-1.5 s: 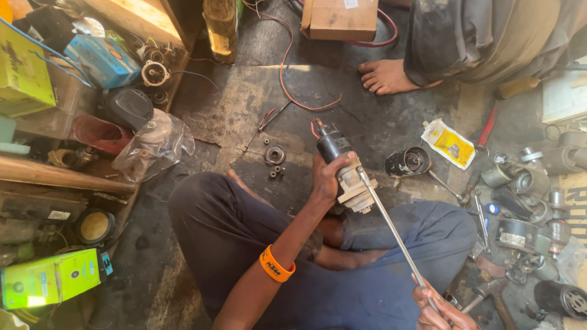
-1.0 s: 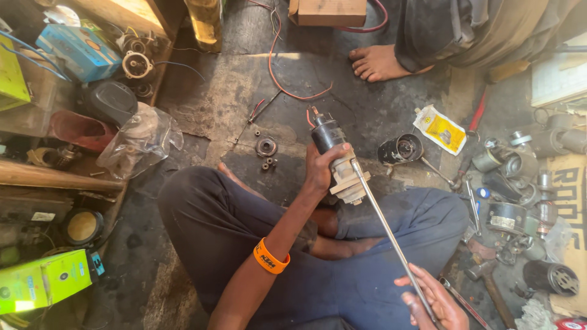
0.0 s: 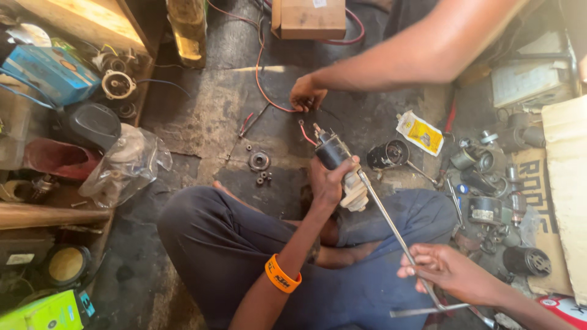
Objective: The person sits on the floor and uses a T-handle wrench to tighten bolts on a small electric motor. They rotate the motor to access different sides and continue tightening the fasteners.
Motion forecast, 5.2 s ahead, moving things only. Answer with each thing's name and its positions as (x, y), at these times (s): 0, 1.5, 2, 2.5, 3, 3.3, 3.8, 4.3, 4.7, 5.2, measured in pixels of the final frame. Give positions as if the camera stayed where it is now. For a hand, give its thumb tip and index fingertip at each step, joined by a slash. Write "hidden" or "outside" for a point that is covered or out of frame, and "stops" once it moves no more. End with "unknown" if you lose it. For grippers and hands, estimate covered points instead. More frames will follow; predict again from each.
steel T-handle wrench: (396, 235) (412, 223) (408, 232) (381, 310) (344, 309) (344, 309) (344, 309) (344, 309) (344, 309) (338, 316)
small steel bolt: hidden hidden hidden hidden hidden (360, 174) (360, 194) (274, 178) (220, 168) (220, 168)
left hand: (355, 159)/(344, 159) (355, 150)/(343, 154) (356, 155)/(346, 160) (358, 156)/(348, 162) (355, 159)/(347, 165) (354, 158)/(345, 163) (353, 155)/(345, 159) (340, 134)/(340, 139) (335, 133)/(333, 139) (340, 142)/(341, 145)
right hand: (409, 270)/(402, 265) (414, 232)/(416, 237) (406, 228)/(400, 237) (396, 316)/(385, 312) (380, 182)/(374, 173) (362, 176)/(362, 175) (361, 196)/(360, 195) (310, 232)/(312, 220) (227, 163)/(235, 164) (385, 283)/(391, 281)

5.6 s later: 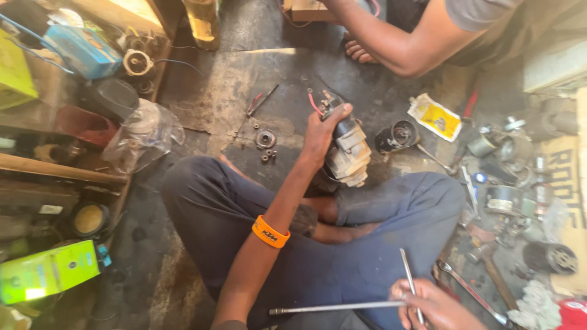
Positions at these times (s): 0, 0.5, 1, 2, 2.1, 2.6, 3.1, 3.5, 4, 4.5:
black and silver starter motor: (347, 144) (344, 141) (343, 140) (347, 143) (348, 145) (350, 151) (347, 148) (370, 133) (374, 148) (373, 144)
steel T-handle wrench: (347, 306) (392, 218) (373, 215) (344, 229) (341, 234) (339, 238) (347, 233) (382, 213) (385, 228) (382, 227)
left hand: (347, 106)/(347, 111) (346, 107)/(349, 112) (358, 110)/(314, 84) (354, 110)/(343, 105) (354, 112)/(344, 107) (353, 119)/(343, 113) (343, 119)/(329, 113) (373, 111)/(365, 101) (387, 153)/(384, 145) (386, 149)/(381, 142)
right hand: (398, 291)/(391, 302) (427, 265)/(404, 256) (404, 264)/(389, 259) (364, 274)/(352, 274) (356, 276)/(346, 275) (360, 281)/(348, 279) (374, 271)/(364, 276) (405, 254)/(407, 262) (410, 270)/(411, 282) (408, 271)/(410, 284)

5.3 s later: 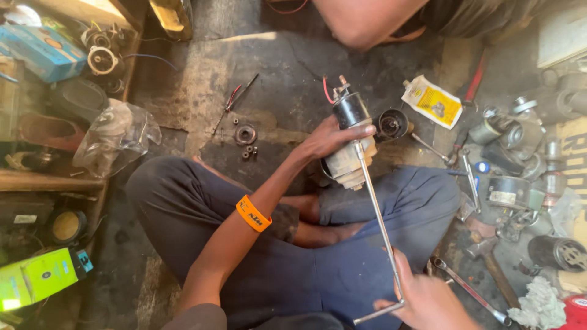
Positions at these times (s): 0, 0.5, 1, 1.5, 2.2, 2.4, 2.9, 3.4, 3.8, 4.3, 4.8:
black and silver starter motor: (350, 139) (352, 136) (358, 138) (364, 138) (371, 143) (376, 145) stops
steel T-handle wrench: (381, 222) (385, 224) (407, 237) (399, 230) (412, 222) (420, 229) (427, 235) (415, 236) (420, 232) (422, 231) (424, 225)
left hand: (369, 130)/(364, 127) (368, 136)/(366, 129) (372, 137)/(373, 131) (377, 137)/(380, 130) (375, 116)/(386, 125) (379, 116)/(389, 126) (383, 118)/(392, 127) (381, 118)/(393, 128) stops
right hand: (385, 302)/(389, 250) (396, 296)/(382, 287) (397, 308)/(401, 283) (416, 289)/(394, 273) (424, 258)/(416, 252) (422, 252)/(416, 246) (424, 250)/(426, 256) (413, 235)/(406, 249) (415, 228)/(406, 236) (415, 234)/(419, 240) (417, 221)/(410, 226)

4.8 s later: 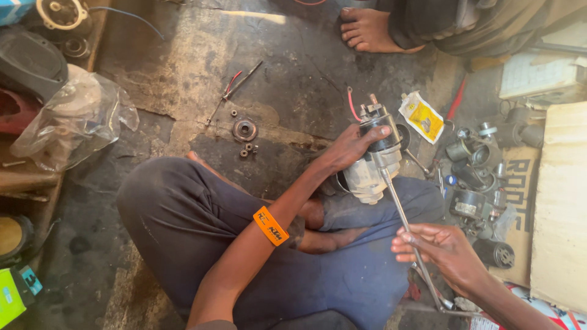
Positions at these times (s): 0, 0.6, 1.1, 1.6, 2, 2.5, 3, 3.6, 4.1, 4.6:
steel T-handle wrench: (412, 238) (417, 240) (406, 239) (398, 236) (392, 235) (381, 225) (384, 234) (407, 229) (397, 241) (395, 234)
left hand: (386, 130)/(388, 139) (384, 130)/(386, 137) (383, 130)/(386, 137) (383, 130)/(384, 129) (380, 124)/(381, 128) (375, 118)/(375, 126) (376, 115)/(375, 121) (378, 120)/(378, 128) stops
right hand: (407, 235)/(397, 237) (414, 231)/(404, 231) (400, 220)/(384, 224) (387, 218)/(395, 203) (402, 241)/(417, 227) (374, 260)/(375, 233) (396, 277)/(381, 261) (413, 249)/(405, 245) (400, 248)/(384, 242) (400, 240)/(385, 238)

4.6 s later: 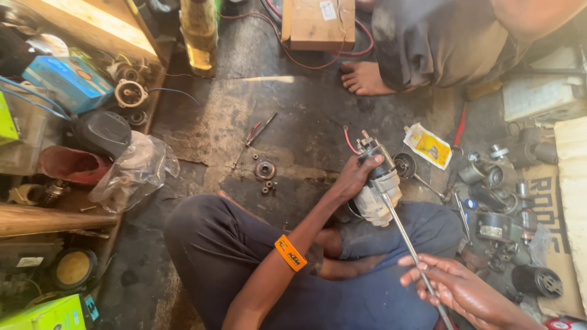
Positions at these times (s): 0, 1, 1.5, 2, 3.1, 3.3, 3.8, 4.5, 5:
black and silver starter motor: (377, 183) (377, 183) (376, 182) (378, 183) (377, 187) (379, 186) (375, 185) (385, 193) (390, 191)
steel T-handle wrench: (416, 261) (423, 254) (422, 253) (424, 257) (466, 239) (543, 307) (418, 323) outside (448, 297)
left hand: (379, 158)/(383, 163) (380, 154)/(383, 162) (379, 153)/(383, 162) (380, 154)/(385, 162) (380, 156)/(382, 159) (379, 160)/(383, 165) (372, 159)/(378, 164) (385, 170)/(390, 173) (392, 173)/(395, 171)
right hand: (420, 265)/(409, 267) (424, 256)/(414, 258) (415, 252)/(404, 255) (410, 257)/(409, 254) (491, 245)/(475, 244) (541, 297)/(526, 302) (421, 319)/(412, 301) outside (395, 214)/(415, 171)

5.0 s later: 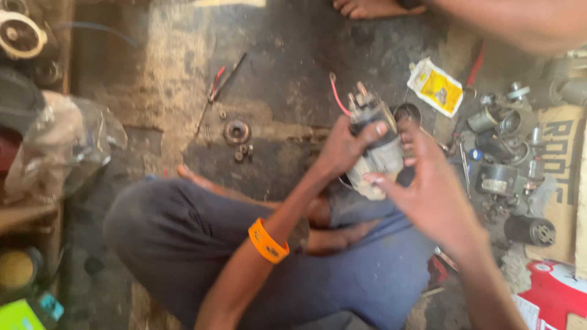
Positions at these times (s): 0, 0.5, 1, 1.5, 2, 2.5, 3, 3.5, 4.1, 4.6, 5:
black and silver starter motor: (375, 149) (376, 142) (381, 146) (381, 115) (387, 99) (361, 142) (359, 150) (364, 149) (394, 162) (380, 162) (379, 165)
small steel bolt: hidden (378, 168) (381, 167) (254, 158) (202, 137) stops
left hand: (381, 127)/(384, 122) (386, 126)/(387, 122) (389, 115)/(394, 112) (380, 100)/(391, 87) (379, 96)/(386, 91) (369, 113)/(376, 112) (370, 144)/(376, 126) (338, 184)/(354, 150) (353, 192)/(374, 144) (351, 181)/(366, 140) (351, 184)/(368, 143)
right hand: (380, 182)/(413, 129) (377, 174)/(386, 173) (386, 174)/(395, 175) (271, 168)/(284, 159) (197, 125)/(190, 107) (349, 161)/(378, 114) (347, 143)/(373, 117) (353, 144)/(379, 118) (383, 168)/(405, 146) (370, 168)/(383, 150) (366, 176)/(386, 152)

